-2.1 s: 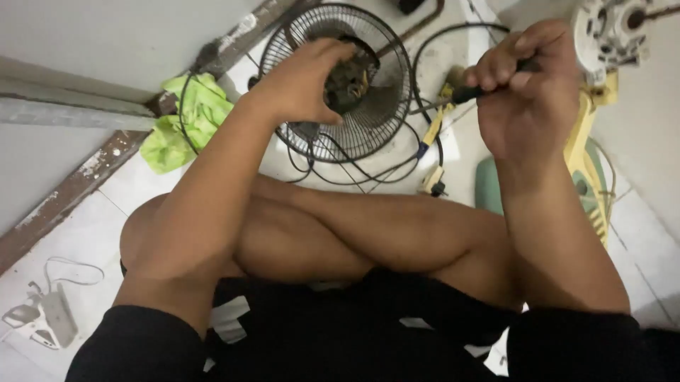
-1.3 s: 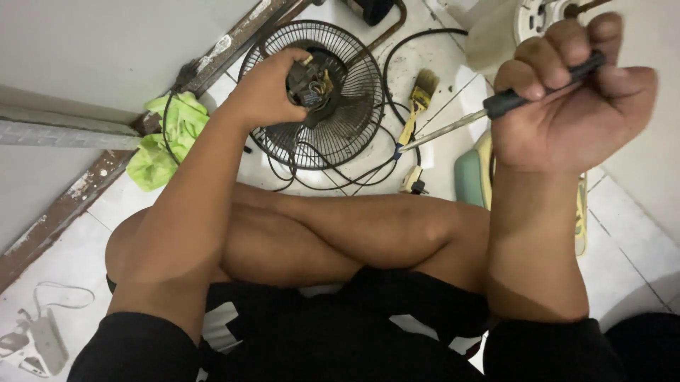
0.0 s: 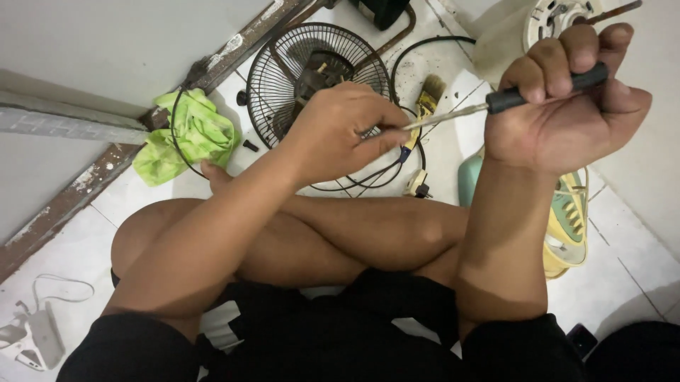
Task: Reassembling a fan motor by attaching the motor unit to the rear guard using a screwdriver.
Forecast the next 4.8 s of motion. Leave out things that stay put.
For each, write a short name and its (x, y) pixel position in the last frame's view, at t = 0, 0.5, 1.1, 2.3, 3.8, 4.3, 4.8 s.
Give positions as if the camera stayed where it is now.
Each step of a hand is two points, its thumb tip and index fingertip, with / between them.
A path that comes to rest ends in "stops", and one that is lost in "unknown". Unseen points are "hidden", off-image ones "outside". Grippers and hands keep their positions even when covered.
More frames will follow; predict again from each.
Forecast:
black-handled screwdriver: (497, 103) (468, 74) (447, 61) (364, 90) (332, 80) (330, 79) hidden
black wire-guard fan with motor: (318, 87) (318, 87) (318, 87) (315, 108) (296, 103) (292, 98) (293, 84)
left hand: (403, 136)/(399, 127) (368, 82)/(378, 77) (352, 103)/(330, 35) (311, 113)/(322, 70) (316, 119)/(327, 81) (319, 125)/(326, 79) (321, 126)/(330, 83)
right hand: (620, 81)/(622, 39) (553, 45)/(502, 64) (470, 59)/(474, 56) (375, 88)/(379, 82) (343, 72)/(334, 60) (341, 56)/(331, 82) (331, 66)/(334, 94)

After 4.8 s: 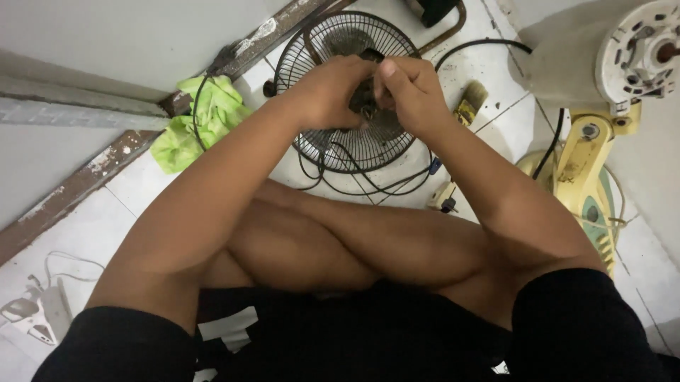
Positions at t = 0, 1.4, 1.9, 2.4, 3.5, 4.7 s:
left hand: (358, 126)/(375, 80) (356, 124)/(357, 59) (359, 135)/(373, 82) (353, 129)/(366, 82) (332, 124)/(367, 90) (339, 119)/(359, 67)
right hand: (385, 66)/(381, 96) (387, 81)/(384, 84) (416, 75)/(403, 72) (383, 102)/(365, 101) (344, 126)/(357, 144) (384, 87)/(404, 82)

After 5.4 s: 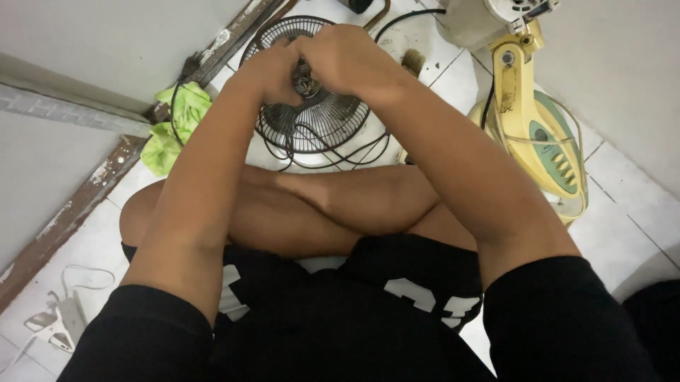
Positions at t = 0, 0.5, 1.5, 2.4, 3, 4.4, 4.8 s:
left hand: (289, 107)/(306, 49) (291, 106)/(302, 53) (289, 108)/(312, 39) (286, 104)/(305, 48) (285, 103)/(294, 58) (285, 104)/(297, 62) (283, 106)/(298, 52)
right hand: (314, 70)/(302, 52) (313, 60)/(308, 45) (320, 66)/(318, 55) (322, 69)/(311, 58) (307, 62)/(321, 52) (304, 56)/(317, 32) (303, 68)/(313, 41)

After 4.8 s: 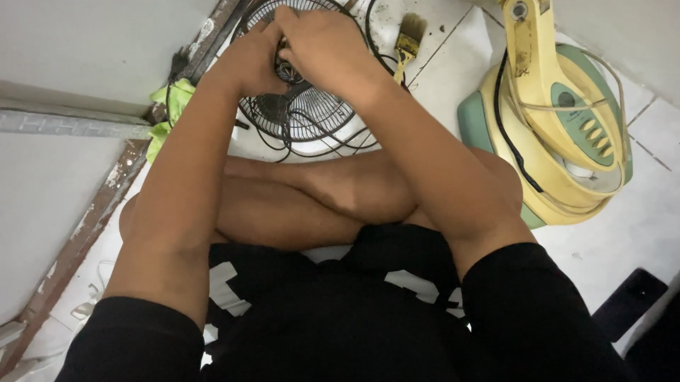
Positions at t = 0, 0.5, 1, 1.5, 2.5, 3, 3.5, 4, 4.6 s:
black-handled screwdriver: hidden hidden (294, 29) (297, 24) (311, 38) (311, 33) (308, 34) (310, 38) (295, 40)
black wire-guard fan with motor: (299, 69) (299, 70) (286, 64) (275, 62) (287, 65) (279, 65) (277, 67) (278, 71) (273, 74)
left hand: (277, 93)/(286, 31) (276, 96)/(288, 27) (288, 95)/(276, 42) (299, 67)/(282, 28) (305, 62)/(289, 42) (283, 57)/(282, 44) (284, 55)/(283, 47) stops
right hand: (285, 50)/(290, 19) (300, 59)/(293, 33) (275, 33)/(306, 34) (286, 27)/(303, 27) (303, 40)/(317, 34) (307, 40)/(312, 30) (307, 38)/(312, 32) (310, 40)/(315, 31) (295, 42)/(312, 25)

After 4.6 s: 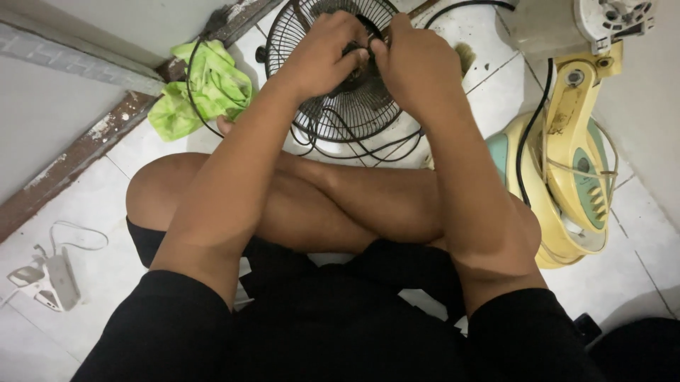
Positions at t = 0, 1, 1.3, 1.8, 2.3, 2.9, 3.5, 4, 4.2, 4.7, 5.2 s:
black-handled screwdriver: (380, 42) (370, 41) (372, 41) hidden hidden (408, 85) (387, 88) (384, 84) (369, 77) (391, 91) (427, 71)
left hand: (360, 55)/(362, 44) (364, 52)/(364, 40) (361, 50)/(364, 35) (359, 51)/(365, 39) (354, 55)/(365, 27) (352, 68)/(361, 31) (355, 61)/(356, 28) (357, 57)/(353, 25) (356, 57)/(353, 25) (352, 62)/(359, 19) (357, 59)/(377, 35)
right hand: (381, 44)/(402, 33) (371, 54)/(380, 42) (380, 50)/(386, 31) (380, 46)/(381, 43) (380, 51)/(373, 41) (424, 95)/(427, 85) (394, 98)/(395, 87) (390, 93)/(394, 84) (382, 88)/(382, 80) (398, 101)/(399, 86) (441, 92)/(429, 84)

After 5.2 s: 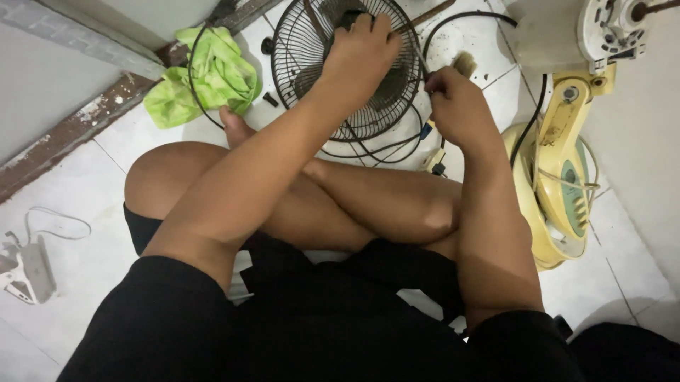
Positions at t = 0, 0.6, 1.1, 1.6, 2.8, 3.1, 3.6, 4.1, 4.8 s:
black-handled screwdriver: (428, 77) (415, 84) (415, 80) (403, 93) (390, 87) (389, 86) (378, 82) stops
black wire-guard fan with motor: (346, 67) (349, 67) (350, 71) (347, 72) (342, 76) stops
left hand: (360, 60)/(383, 38) (371, 59)/(379, 47) (360, 50)/(365, 20) (368, 71)/(376, 28) (357, 79)/(374, 41) (360, 77)/(373, 39) (358, 76)/(373, 37) (357, 75)/(370, 36) (358, 75)/(375, 34)
right hand: (441, 99)/(429, 91) (426, 102)/(414, 88) (426, 98)/(417, 83) (410, 105)/(414, 91) (393, 95)/(398, 88) (396, 93)/(400, 86) (382, 86)/(389, 81) (384, 84)/(390, 79) (387, 73)/(387, 71)

